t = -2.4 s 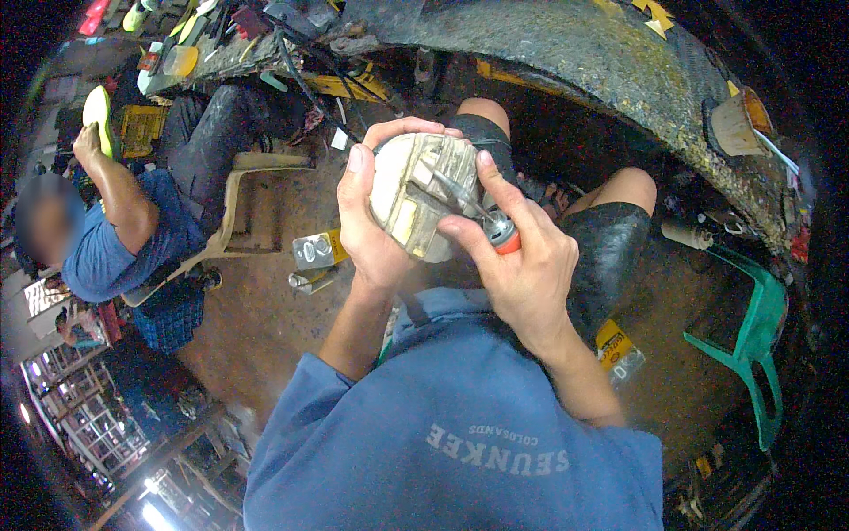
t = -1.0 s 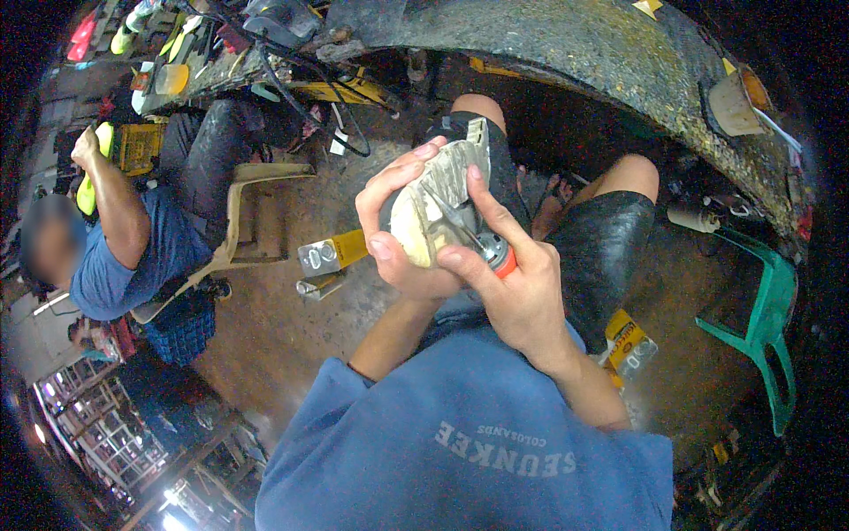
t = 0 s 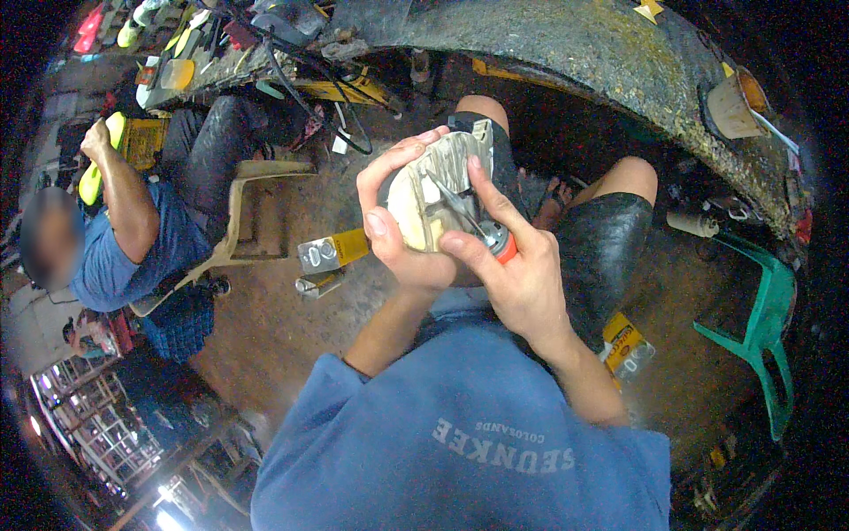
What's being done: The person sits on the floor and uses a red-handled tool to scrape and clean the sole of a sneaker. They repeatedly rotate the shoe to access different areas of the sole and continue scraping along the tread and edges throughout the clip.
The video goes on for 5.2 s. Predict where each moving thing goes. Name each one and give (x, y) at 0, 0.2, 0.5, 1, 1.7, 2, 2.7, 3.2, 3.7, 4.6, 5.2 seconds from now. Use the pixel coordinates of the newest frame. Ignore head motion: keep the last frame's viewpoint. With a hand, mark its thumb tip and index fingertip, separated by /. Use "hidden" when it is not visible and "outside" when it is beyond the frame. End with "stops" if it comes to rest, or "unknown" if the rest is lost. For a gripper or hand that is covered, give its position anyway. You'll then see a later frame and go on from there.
black sneaker with white sole: (435, 190) (433, 183) (431, 173) (447, 166) (550, 143) (555, 155) (569, 156) (567, 156) (564, 158) (571, 168) (572, 170)
red-handled tool with metal tip: (496, 240) (496, 239) (498, 239) (513, 243) (637, 224) (588, 255) (585, 263) (581, 258) (582, 255) (587, 248) (588, 251)
left hand: (360, 212)/(405, 145) (356, 201)/(407, 133) (334, 200)/(406, 118) (359, 192)/(439, 113) (534, 163)/(553, 108) (511, 163)/(534, 113) (521, 187)/(547, 130) (523, 187)/(546, 134) (527, 192)/(547, 139) (544, 196)/(564, 148) (550, 179)/(580, 152)
right hand: (436, 247)/(472, 164) (446, 248)/(472, 171) (438, 246)/(470, 157) (459, 242)/(482, 174) (608, 201)/(626, 164) (549, 243)/(578, 199) (550, 249)/(575, 213) (548, 243)/(571, 208) (548, 236)/(570, 206) (554, 226)/(570, 207) (557, 235)/(568, 215)

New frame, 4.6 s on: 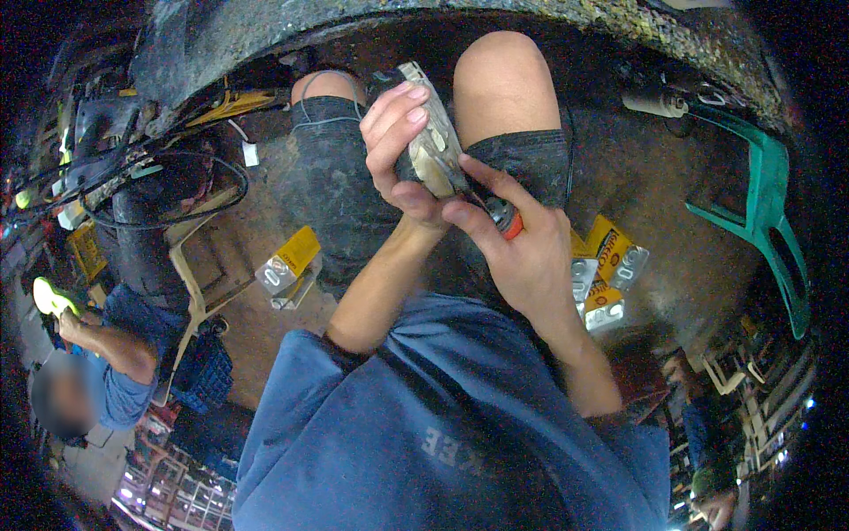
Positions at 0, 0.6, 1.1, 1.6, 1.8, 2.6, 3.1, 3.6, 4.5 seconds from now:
black sneaker with white sole: (430, 139) (431, 142) (386, 128) (385, 127) (388, 124) (396, 118) (413, 113) (364, 227) (395, 251)
red-handled tool with metal tip: (503, 218) (506, 220) (496, 144) (484, 142) (482, 148) (489, 146) (501, 157) (581, 178) (562, 187)
left hand: (400, 201)/(414, 111) (395, 178)/(442, 104) (289, 90)/(395, 52) (296, 85)/(390, 51) (299, 80)/(395, 51) (310, 76)/(406, 50) (326, 62)/(422, 48) (361, 45)/(453, 129) (419, 98)/(482, 175)
right hand: (445, 211)/(469, 168) (455, 219)/(470, 178) (439, 144)/(447, 79) (423, 149)/(437, 82) (422, 158)/(437, 84) (432, 161)/(444, 84) (453, 175)/(452, 93) (498, 196)/(514, 77) (485, 208)/(472, 104)

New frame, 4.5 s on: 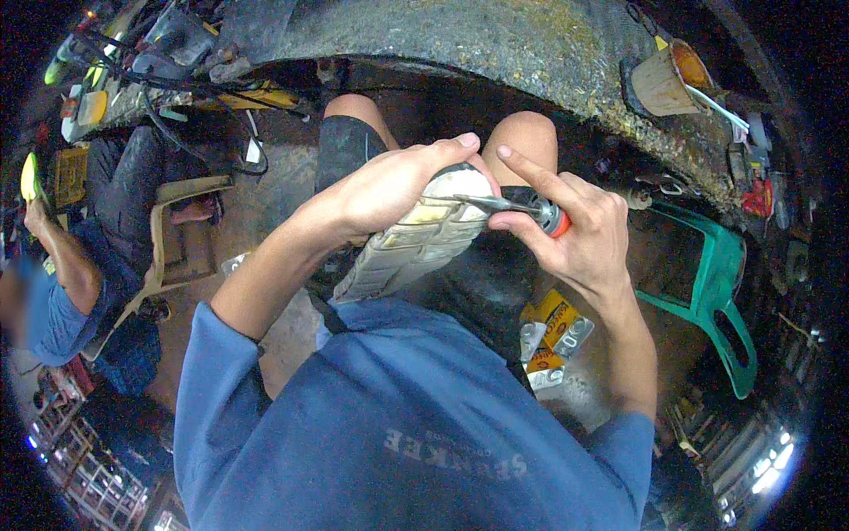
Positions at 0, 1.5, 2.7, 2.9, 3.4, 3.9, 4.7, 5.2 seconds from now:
black sneaker with white sole: (414, 242) (416, 243) (397, 149) (408, 152) (422, 174) (385, 165) stops
red-handled tool with metal tip: (549, 216) (544, 205) (464, 254) (471, 252) (560, 227) (513, 215) (505, 217) (503, 219)
left hand: (472, 134)/(492, 202) (456, 126)/(489, 191) (319, 108)/(420, 85) (337, 116)/(431, 94) (496, 211)/(465, 127) (443, 184)/(447, 144) (443, 178)/(450, 143) (444, 176)/(451, 141)
right hand: (491, 224)/(504, 149) (490, 209)/(508, 144) (417, 250)/(427, 181) (423, 241)/(433, 178) (503, 216)/(515, 205) (476, 205)/(504, 211) (462, 207)/(492, 208) (466, 210)/(494, 211)

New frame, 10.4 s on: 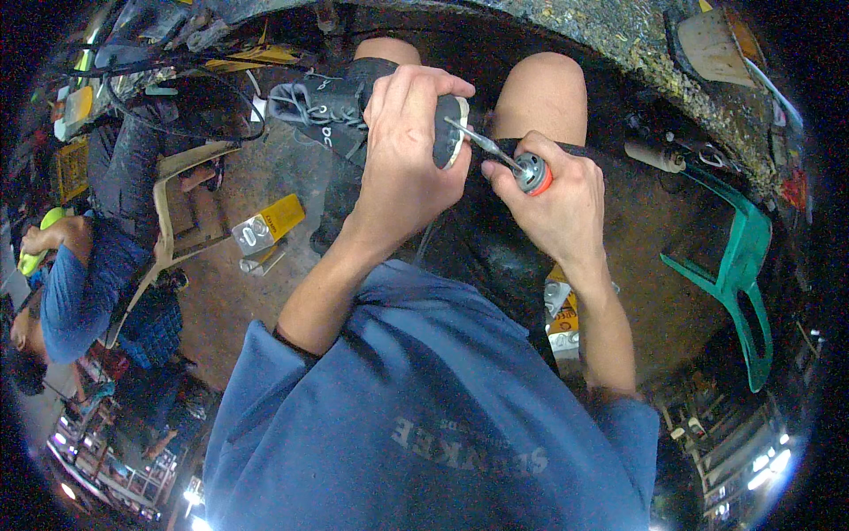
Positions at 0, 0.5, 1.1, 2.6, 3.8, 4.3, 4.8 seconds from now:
black sneaker with white sole: (385, 121) (386, 120) (385, 119) (390, 98) (263, 121) (297, 106) (299, 97)
red-handled tool with metal tip: (532, 173) (530, 175) (529, 174) (553, 159) (462, 149) (489, 170) (498, 188)
left hand: (453, 132)/(464, 90) (458, 131)/(467, 89) (456, 131)/(465, 88) (448, 96)/(428, 54) (157, 101)/(351, 20) (175, 77)/(398, 17) (153, 154)/(383, 5)
right hand: (490, 166)/(523, 167) (489, 165)/(522, 168) (489, 166)/(522, 169) (497, 154)/(522, 152) (361, 192)/(407, 68) (393, 204)/(427, 79) (400, 213)/(425, 95)

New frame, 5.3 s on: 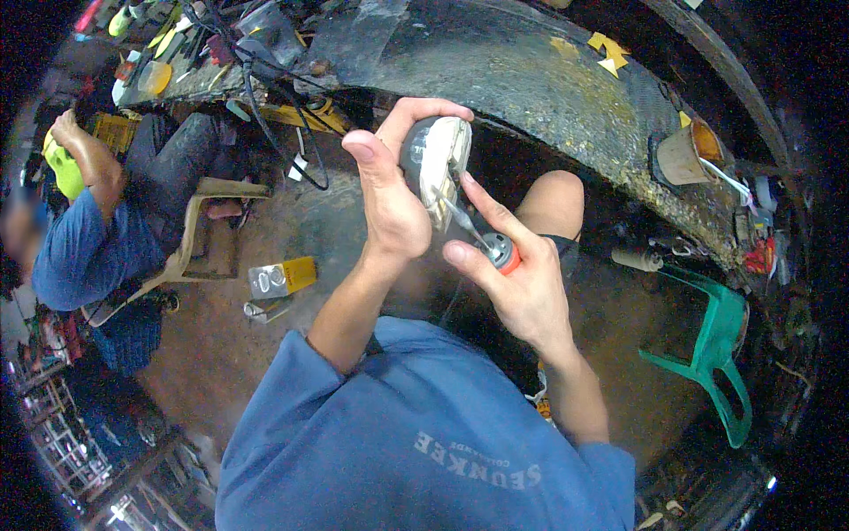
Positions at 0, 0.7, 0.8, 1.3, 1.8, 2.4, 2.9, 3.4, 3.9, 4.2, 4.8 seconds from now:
black sneaker with white sole: (438, 166) (483, 223) (499, 222) (504, 223) (504, 223) (504, 223) (504, 223) (507, 228) (373, 207) (353, 205) (361, 222)
red-handled tool with metal tip: (500, 252) (554, 256) (550, 251) (541, 249) (534, 258) (505, 267) (567, 256) (559, 260) (697, 175) (506, 258) (447, 317)
left hand: (326, 141)/(458, 117) (459, 115)/(509, 149) (478, 119)/(526, 151) (485, 152)/(480, 158) (520, 169)/(530, 167) (459, 111)/(465, 115) (423, 155)/(409, 140) (501, 139)/(524, 150) (240, 184)/(305, 134) (245, 233)/(285, 165) (262, 259)/(297, 187)
right hand: (447, 255)/(467, 189) (523, 277)/(564, 196) (518, 276)/(559, 200) (508, 259)/(539, 214) (500, 267)/(537, 221) (476, 283)/(504, 235) (535, 252)/(572, 227) (522, 269)/(564, 229) (654, 176)/(710, 126) (461, 278)/(484, 235) (404, 319)/(417, 255)

